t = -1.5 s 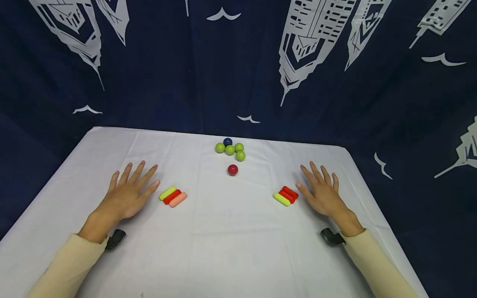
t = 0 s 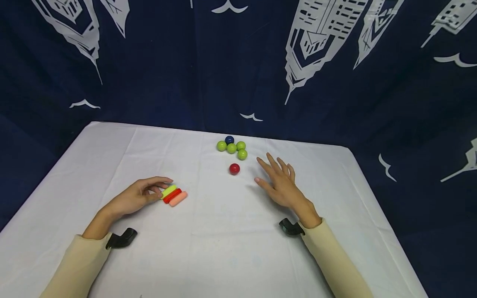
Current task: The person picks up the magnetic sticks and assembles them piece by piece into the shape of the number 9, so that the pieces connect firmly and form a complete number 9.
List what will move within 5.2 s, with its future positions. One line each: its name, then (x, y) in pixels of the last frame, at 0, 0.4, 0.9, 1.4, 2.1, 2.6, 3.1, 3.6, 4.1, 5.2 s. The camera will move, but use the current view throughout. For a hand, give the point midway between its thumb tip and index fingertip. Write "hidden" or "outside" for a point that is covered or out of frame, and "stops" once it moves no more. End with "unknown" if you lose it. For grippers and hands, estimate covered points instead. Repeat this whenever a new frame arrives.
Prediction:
red magnetic ball: (234, 169) (234, 169) (234, 169) (234, 169) (236, 172) (241, 178) (247, 183) (249, 187) stops
right hand: (261, 169) (248, 166) (239, 168) (240, 168) (240, 173) (245, 178) (251, 184) (251, 188) stops

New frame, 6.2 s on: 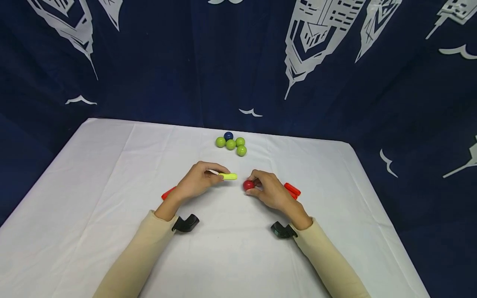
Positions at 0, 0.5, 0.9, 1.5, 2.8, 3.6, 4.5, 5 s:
yellow magnetic stick: (229, 176) (235, 184) stops
left hand: (232, 177) (238, 185) (239, 185) (239, 186) (238, 184) (242, 152) (246, 153) (244, 160)

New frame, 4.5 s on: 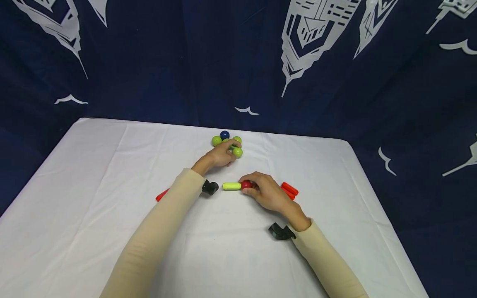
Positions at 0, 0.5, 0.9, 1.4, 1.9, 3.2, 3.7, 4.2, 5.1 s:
green magnetic ball: (237, 152) (234, 158) (228, 160) (220, 169) (216, 179) (218, 182) stops
left hand: (243, 152) (240, 159) (236, 160) (228, 170) (224, 180) (227, 184) (226, 184) (204, 183) (175, 190)

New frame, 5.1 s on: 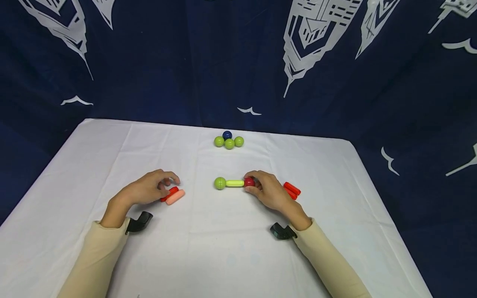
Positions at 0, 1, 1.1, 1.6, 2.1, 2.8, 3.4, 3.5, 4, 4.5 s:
red magnetic stick: (170, 194) (172, 183) (172, 182) (174, 178) (180, 176) (208, 194) (218, 198) stops
left hand: (178, 189) (180, 183) (179, 183) (182, 179) (187, 177) (218, 187) (225, 188) stops

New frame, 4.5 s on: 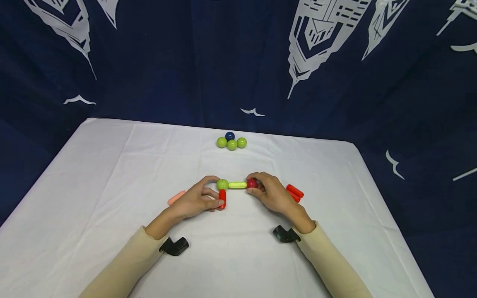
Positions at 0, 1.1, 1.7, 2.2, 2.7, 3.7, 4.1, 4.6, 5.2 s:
green magnetic ball: (241, 142) (241, 142) (242, 147) (246, 151) (253, 157) (235, 200) (227, 210) (223, 213) (222, 212)
right hand: (251, 186) (254, 145) (248, 146) (250, 152) (253, 157) (236, 204) (229, 213) (225, 216) (224, 215)

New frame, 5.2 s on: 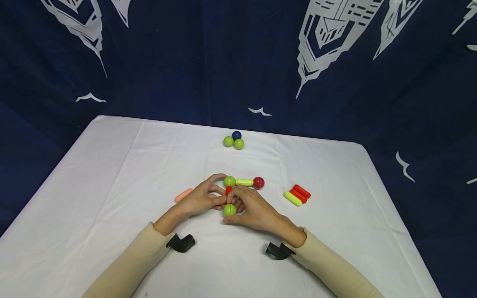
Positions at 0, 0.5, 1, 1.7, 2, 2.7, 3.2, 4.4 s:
left hand: (232, 187) (232, 187) (232, 186) (236, 200) stops
right hand: (231, 214) (231, 213) (234, 211) (278, 189) (300, 184) (305, 188) stops

